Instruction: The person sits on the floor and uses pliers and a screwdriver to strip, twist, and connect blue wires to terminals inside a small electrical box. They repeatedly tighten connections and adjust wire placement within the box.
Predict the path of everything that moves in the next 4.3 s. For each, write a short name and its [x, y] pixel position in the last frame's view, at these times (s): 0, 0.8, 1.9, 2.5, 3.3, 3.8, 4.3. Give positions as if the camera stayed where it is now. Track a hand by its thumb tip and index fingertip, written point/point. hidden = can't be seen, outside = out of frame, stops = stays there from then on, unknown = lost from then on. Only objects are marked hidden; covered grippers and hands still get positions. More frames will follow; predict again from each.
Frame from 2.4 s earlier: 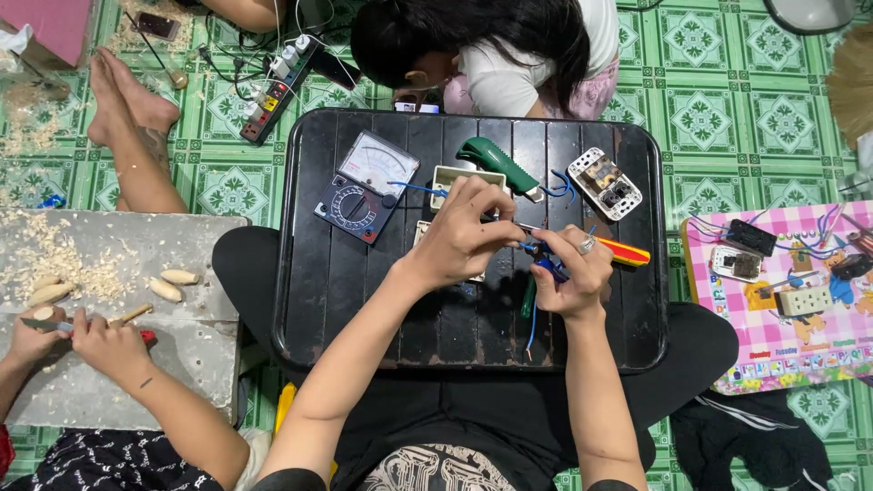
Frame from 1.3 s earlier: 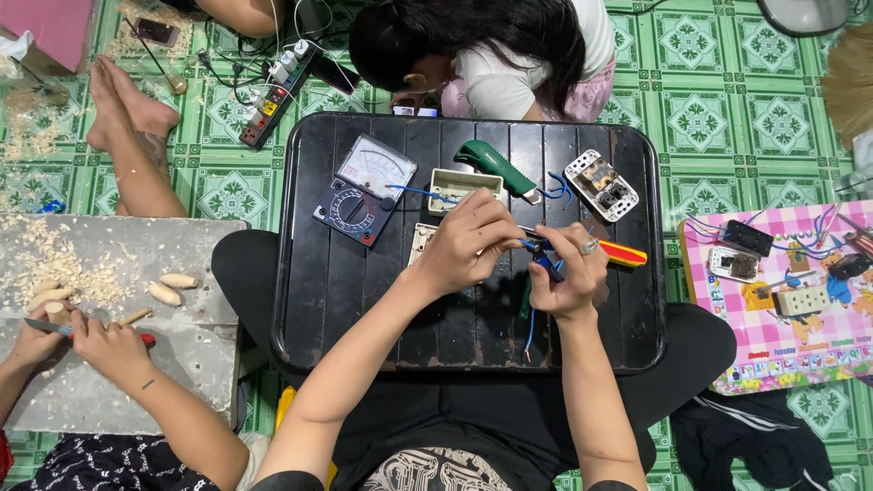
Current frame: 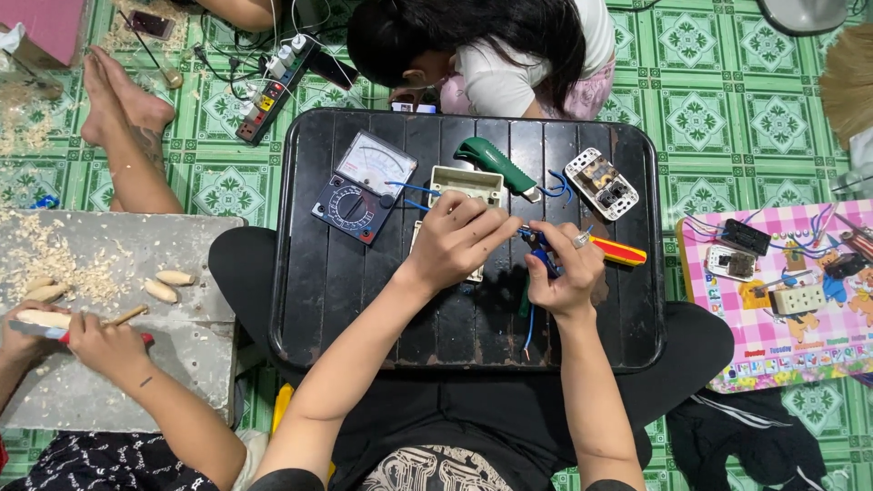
left hand: [512, 212]/[519, 215] [504, 225]/[525, 223] [500, 236]/[524, 229] [497, 242]/[521, 236] [506, 235]/[520, 234] [515, 222]/[523, 222] [517, 227]/[509, 220]

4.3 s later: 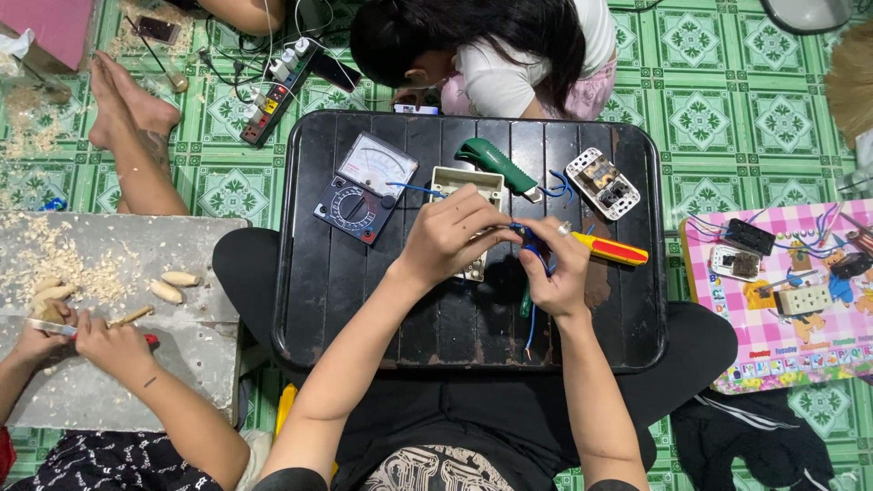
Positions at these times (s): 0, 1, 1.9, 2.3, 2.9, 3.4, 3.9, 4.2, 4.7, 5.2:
blue-handled pliers: [533, 248] [521, 235] [520, 258] stops
short blue wire: [510, 226] [480, 224] [518, 238] [525, 241] [522, 243] [525, 239] [531, 222] [502, 201] [479, 230] [476, 235]
left hand: [518, 227]/[510, 220] [505, 211]/[465, 227] [519, 223]/[518, 224] [520, 237]/[518, 237] [528, 255]/[518, 249] [517, 222]/[522, 221] [525, 216]/[522, 221] [509, 213]/[504, 203] [457, 239]/[462, 227] [463, 241]/[464, 234]
right hand: [520, 247]/[514, 220] [527, 231]/[507, 215] [531, 233]/[544, 217] [531, 236]/[531, 240] [529, 249]/[518, 253] [540, 243]/[536, 239] [545, 223]/[542, 222] [492, 229]/[504, 192] [513, 229]/[500, 227] [510, 228]/[496, 234]

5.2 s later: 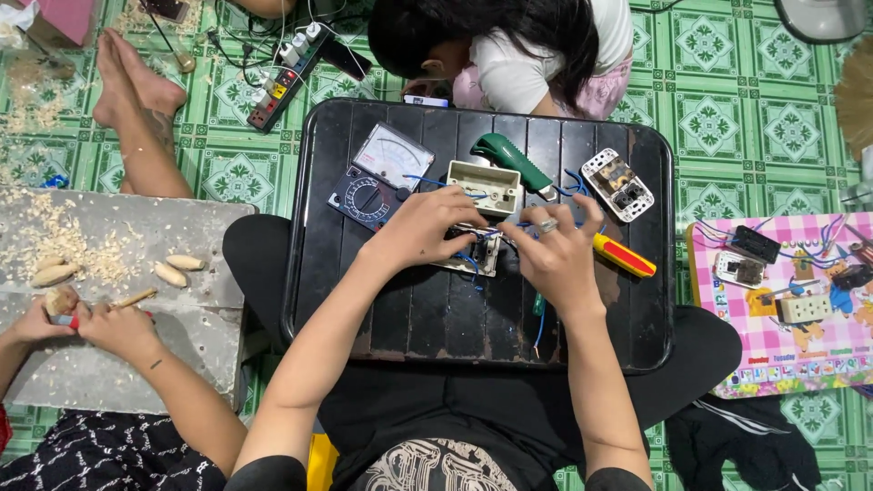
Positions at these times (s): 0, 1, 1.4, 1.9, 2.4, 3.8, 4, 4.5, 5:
short blue wire: [488, 229] [471, 208] [492, 214] [496, 220] [495, 221] [497, 225] [496, 227] [501, 235] [501, 237]
left hand: [475, 235]/[476, 227] [487, 211]/[490, 201] [495, 212]/[500, 209] [497, 215]/[504, 215] [500, 221]/[504, 220] [500, 220]/[503, 220] [493, 218]/[499, 224] [498, 221]/[499, 229] [498, 225]/[500, 231]
right hand: [522, 223]/[508, 229] [536, 283]/[544, 244] [520, 244]/[521, 217] [505, 249]/[504, 210] [507, 249]/[507, 213] [516, 250]/[514, 227] [509, 249]/[511, 224] [511, 256]/[510, 227] [511, 256]/[510, 227]

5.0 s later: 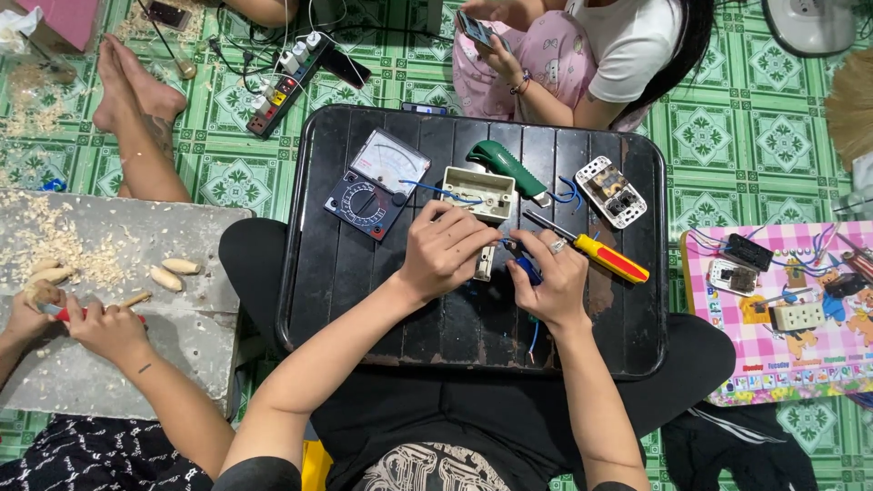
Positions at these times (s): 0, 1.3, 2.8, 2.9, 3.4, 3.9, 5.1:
left hand: [497, 229]/[500, 235] [502, 237]/[503, 239] [504, 239]/[499, 243] [504, 239]/[499, 243] [506, 242]/[490, 247] [507, 252]/[503, 248] [504, 243]/[501, 245]

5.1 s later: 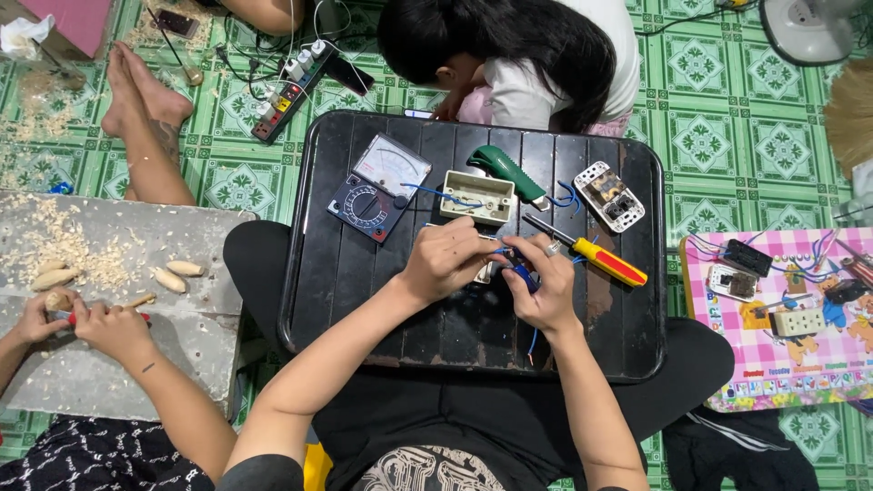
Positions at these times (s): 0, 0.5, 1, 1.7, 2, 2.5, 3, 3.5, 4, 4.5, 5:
short blue wire: [498, 250] [497, 247] [484, 244] [480, 222] [514, 247] [514, 257] [512, 249] [512, 249] [525, 247] [597, 221] [543, 219]
short blue wire: [436, 192] [436, 192] [436, 192] [436, 192] [436, 192] [436, 192] [436, 192] [436, 192] [436, 192] [482, 207] [502, 211]
left hand: [503, 247]/[500, 250] [503, 241]/[500, 245] [502, 244]/[498, 241] [490, 222]/[495, 218] [507, 238]/[512, 240] [514, 255]/[509, 256] [509, 242]/[506, 247] [513, 242]/[500, 248] [509, 237]/[511, 215] [468, 208]/[464, 198] [479, 206]/[470, 205]
right hand: [504, 270]/[500, 236] [504, 266]/[500, 234] [502, 262]/[493, 239] [513, 267]/[522, 247] [522, 255]/[536, 230] [516, 256]/[518, 260] [516, 250]/[516, 251] [517, 247]/[516, 249] [541, 236]/[537, 233] [615, 227]/[617, 225] [517, 280]/[536, 265]

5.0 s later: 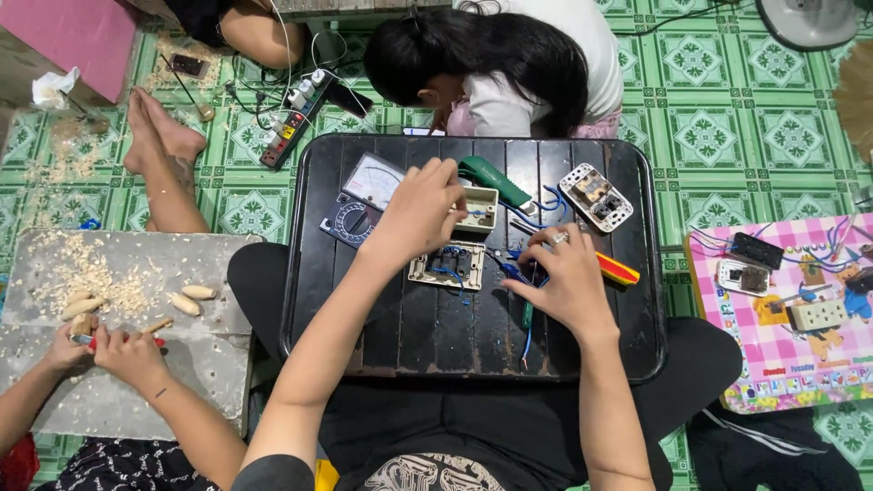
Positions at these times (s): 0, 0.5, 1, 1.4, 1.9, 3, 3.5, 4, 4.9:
blue-handled pliers: [514, 266] [514, 266] [514, 266] [514, 266] [514, 266] [514, 266] [508, 259] [520, 247] [509, 257]
short blue wire: [472, 213] [488, 246] [485, 241] [482, 245] [474, 242] [468, 231] [435, 217] [419, 230] [452, 228]
left hand: [462, 211]/[454, 210] [486, 243]/[482, 243] [484, 237]/[476, 239] [489, 237]/[481, 239] [489, 236]/[485, 234] [482, 225]/[483, 228] [468, 211]/[474, 212] [465, 211]/[471, 208] [483, 225]/[487, 222]
right hand: [506, 281]/[523, 265] [508, 247]/[508, 245] [512, 247]/[510, 248] [512, 242]/[513, 245] [512, 237]/[511, 239] [515, 238]/[525, 223] [512, 279]/[522, 263] [524, 259]/[519, 249] [502, 252]/[506, 251]

